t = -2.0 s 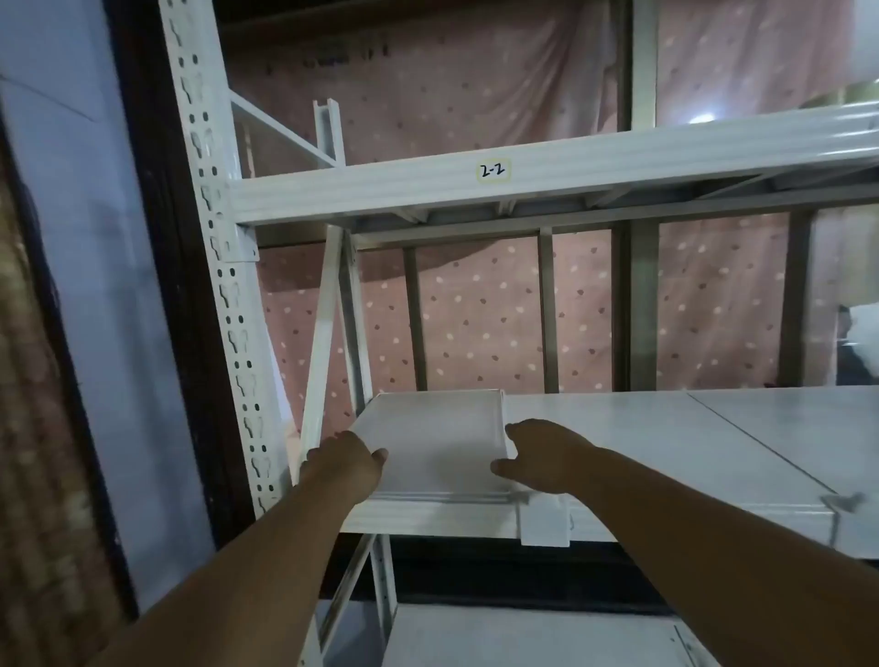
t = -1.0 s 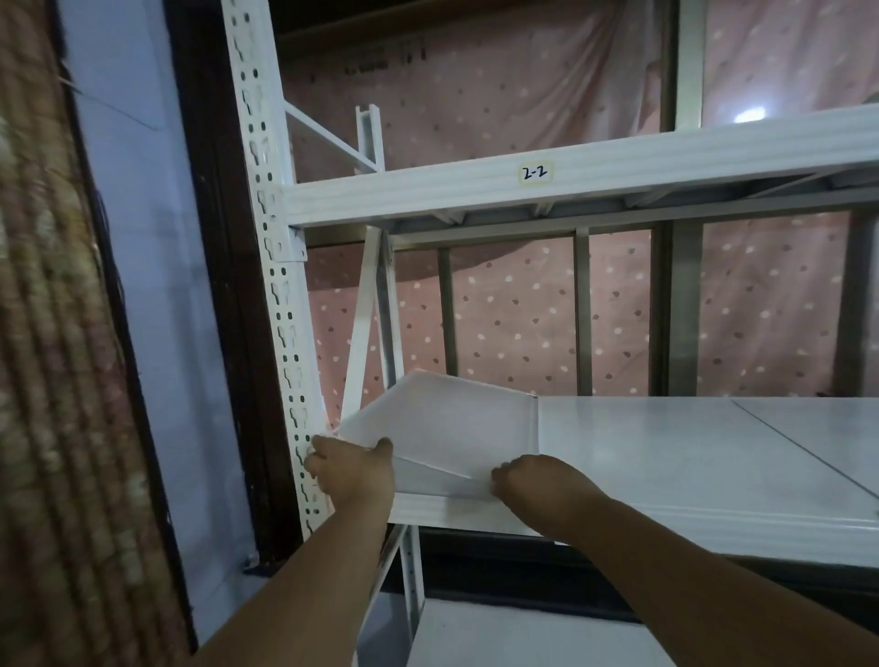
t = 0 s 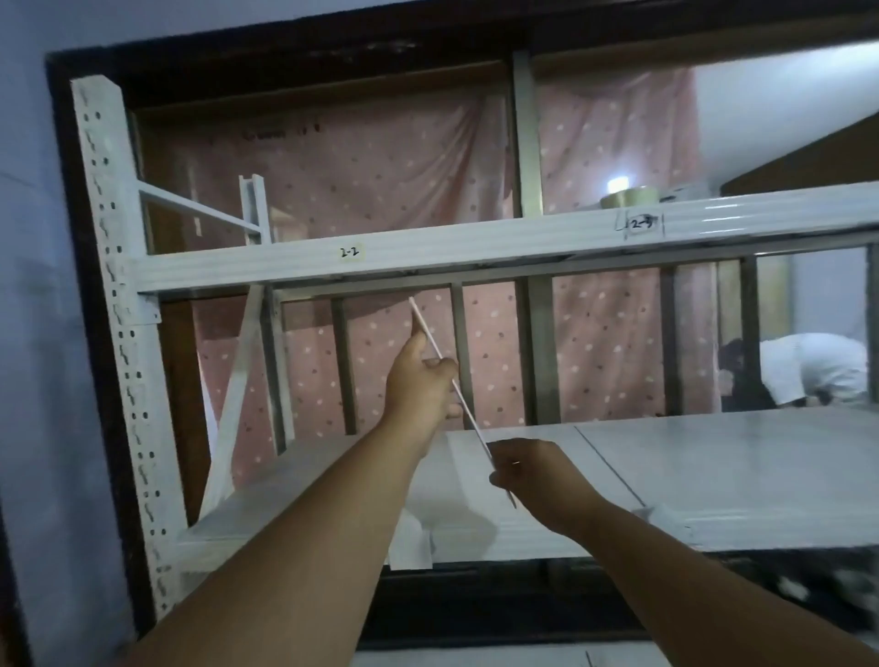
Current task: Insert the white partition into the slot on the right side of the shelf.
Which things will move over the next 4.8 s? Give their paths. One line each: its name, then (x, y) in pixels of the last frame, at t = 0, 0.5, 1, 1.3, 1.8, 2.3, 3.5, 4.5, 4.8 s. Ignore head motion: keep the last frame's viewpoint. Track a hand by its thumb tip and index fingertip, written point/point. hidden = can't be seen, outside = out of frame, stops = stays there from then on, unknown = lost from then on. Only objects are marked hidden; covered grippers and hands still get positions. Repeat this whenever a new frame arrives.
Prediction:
translucent white partition panel: (457, 392) (588, 375) (668, 368) (706, 357) (791, 341) (862, 356) (827, 373) (807, 376) (806, 380)
left hand: (450, 361)/(428, 325) (609, 342)/(577, 298) (693, 334)/(664, 293) (735, 323)/(704, 276) (864, 295)/(823, 254) outside outside outside outside
right hand: (496, 476)/(493, 472) (655, 464)/(641, 459) (712, 438)/(715, 433) (749, 419)/(765, 426) (870, 407)/(878, 411) outside outside outside outside

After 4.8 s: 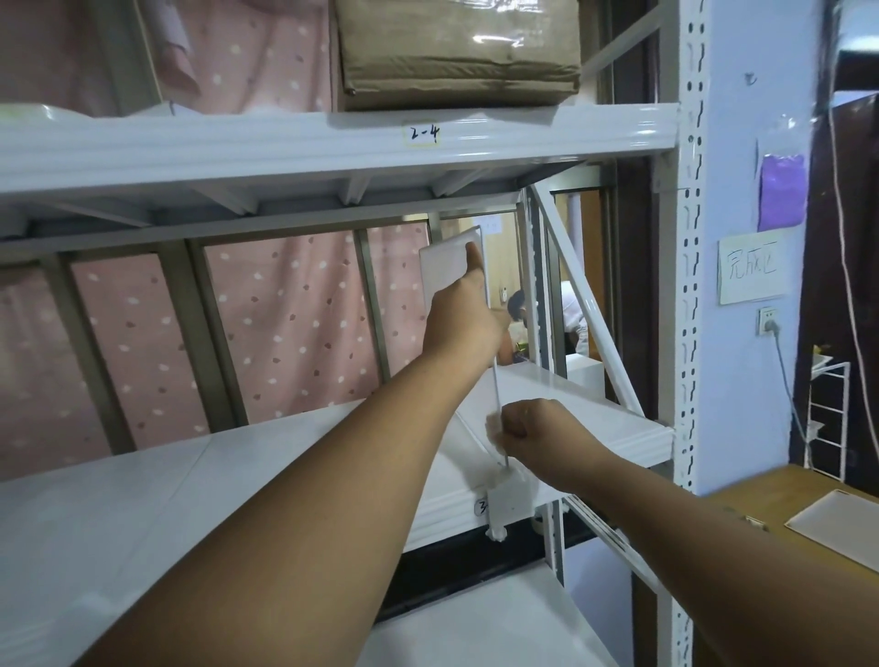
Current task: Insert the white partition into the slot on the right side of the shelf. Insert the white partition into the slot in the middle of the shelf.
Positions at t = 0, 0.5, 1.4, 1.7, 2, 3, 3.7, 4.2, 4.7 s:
translucent white partition panel: (467, 347) (462, 351) (439, 341) stops
translucent white partition panel: outside outside outside outside outside outside outside (31, 402) (137, 393)
left hand: (498, 310)/(470, 261) (492, 330)/(464, 259) (309, 423)/(290, 397) (46, 486)/(57, 455) outside outside outside outside (53, 454)/(28, 358)
right hand: (498, 424)/(523, 445) (499, 438)/(534, 455) (434, 456)/(486, 429) (188, 506)/(299, 442) outside outside outside outside (56, 543)/(40, 536)

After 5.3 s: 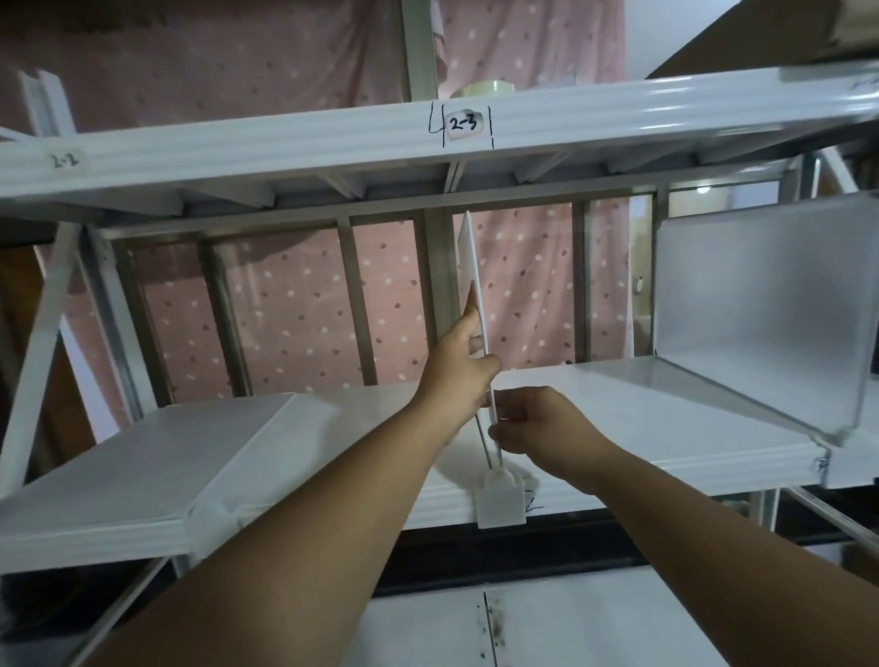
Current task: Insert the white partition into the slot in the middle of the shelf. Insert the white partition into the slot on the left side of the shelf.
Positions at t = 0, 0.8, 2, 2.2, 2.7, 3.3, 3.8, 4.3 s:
left hand: (488, 366)/(479, 297) (488, 365)/(473, 292) (490, 384)/(480, 317) (488, 394)/(482, 342) (426, 395)/(400, 388) (181, 474)/(145, 461) (82, 525)/(55, 548) (52, 534)/(53, 547)
right hand: (497, 430)/(473, 418) (495, 433)/(487, 438) (503, 457)/(511, 471) (499, 456)/(498, 470) (480, 441)/(501, 430) (278, 481)/(322, 421) (107, 530)/(146, 499) (113, 522)/(112, 521)

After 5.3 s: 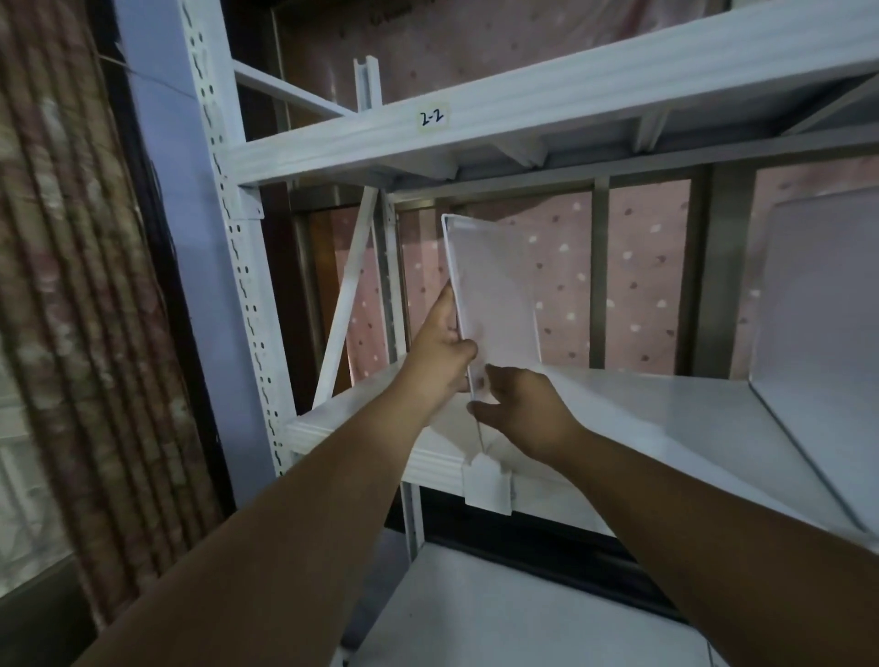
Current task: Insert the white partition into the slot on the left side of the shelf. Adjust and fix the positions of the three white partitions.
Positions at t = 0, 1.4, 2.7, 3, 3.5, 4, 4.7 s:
translucent white partition panel: (497, 316) (494, 313) (507, 309) (503, 310) (509, 314) (518, 321) (521, 327)
left hand: (484, 347)/(466, 277) (488, 343)/(472, 274) (491, 361)/(473, 290) (488, 364)/(465, 294) (490, 370)/(473, 313) (490, 371)/(486, 354) (471, 501)/(444, 496)
right hand: (470, 403)/(496, 404) (477, 403)/(484, 386) (487, 417)/(485, 395) (485, 421)/(481, 404) (483, 423)/(482, 387) (495, 427)/(519, 388) (515, 482)/(541, 430)

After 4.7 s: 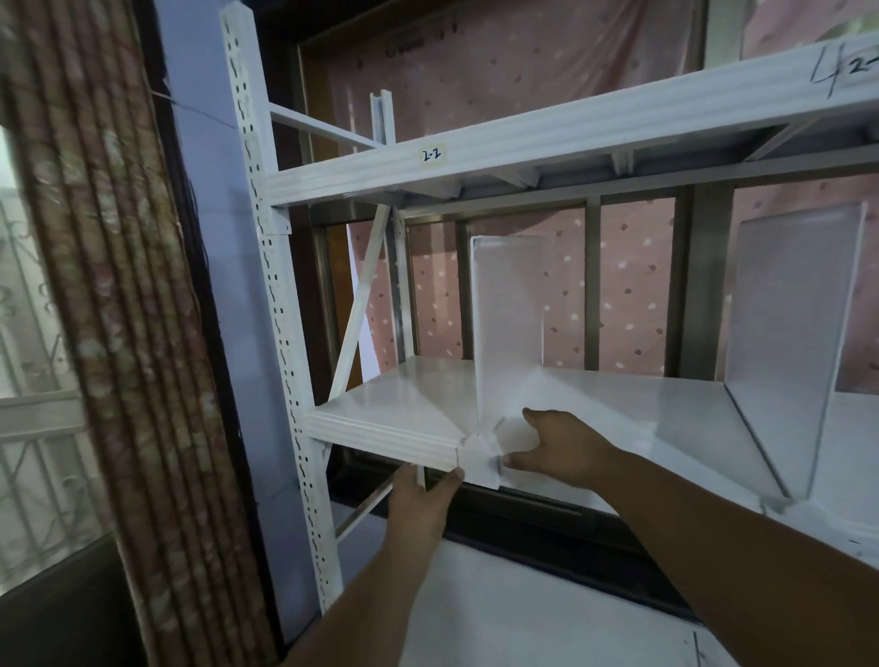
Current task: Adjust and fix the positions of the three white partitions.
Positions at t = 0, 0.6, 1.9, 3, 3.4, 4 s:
translucent white partition panel: (791, 337) (791, 337) (791, 337) (791, 337) (776, 332) (765, 333)
white plastic partition clip: (803, 520) (803, 520) (803, 520) (803, 534) (797, 533) (785, 532)
left hand: (462, 474)/(441, 473) (488, 475)/(502, 468) (505, 477)/(530, 490) (788, 540)/(836, 568) (795, 556)/(828, 571) (788, 568)/(819, 574)
right hand: (499, 457)/(526, 417) (491, 458)/(501, 449) (542, 468)/(551, 423) (841, 531)/(831, 521) (847, 531)/(825, 516) (837, 526)/(844, 536)

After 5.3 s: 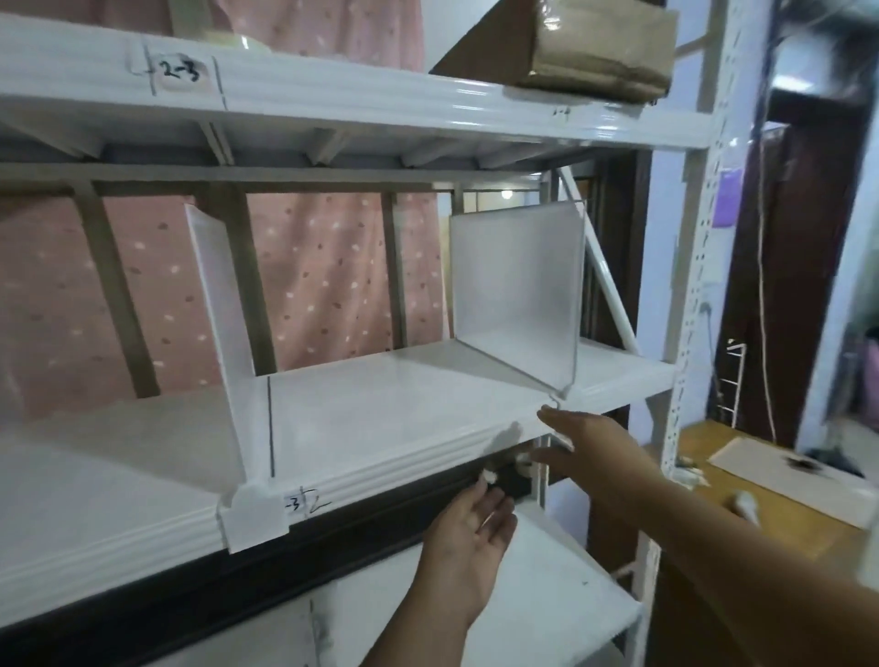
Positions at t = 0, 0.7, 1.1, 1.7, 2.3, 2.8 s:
left hand: (494, 493)/(505, 496) (536, 416)/(577, 425) (538, 414)/(575, 422) (539, 413)/(574, 421) (541, 412)/(566, 416) (542, 412)/(539, 418)
right hand: (532, 452)/(536, 411) (578, 407)/(573, 380) (576, 405)/(584, 404) (576, 403)/(576, 400) (570, 406)/(572, 392) (560, 418)/(567, 388)

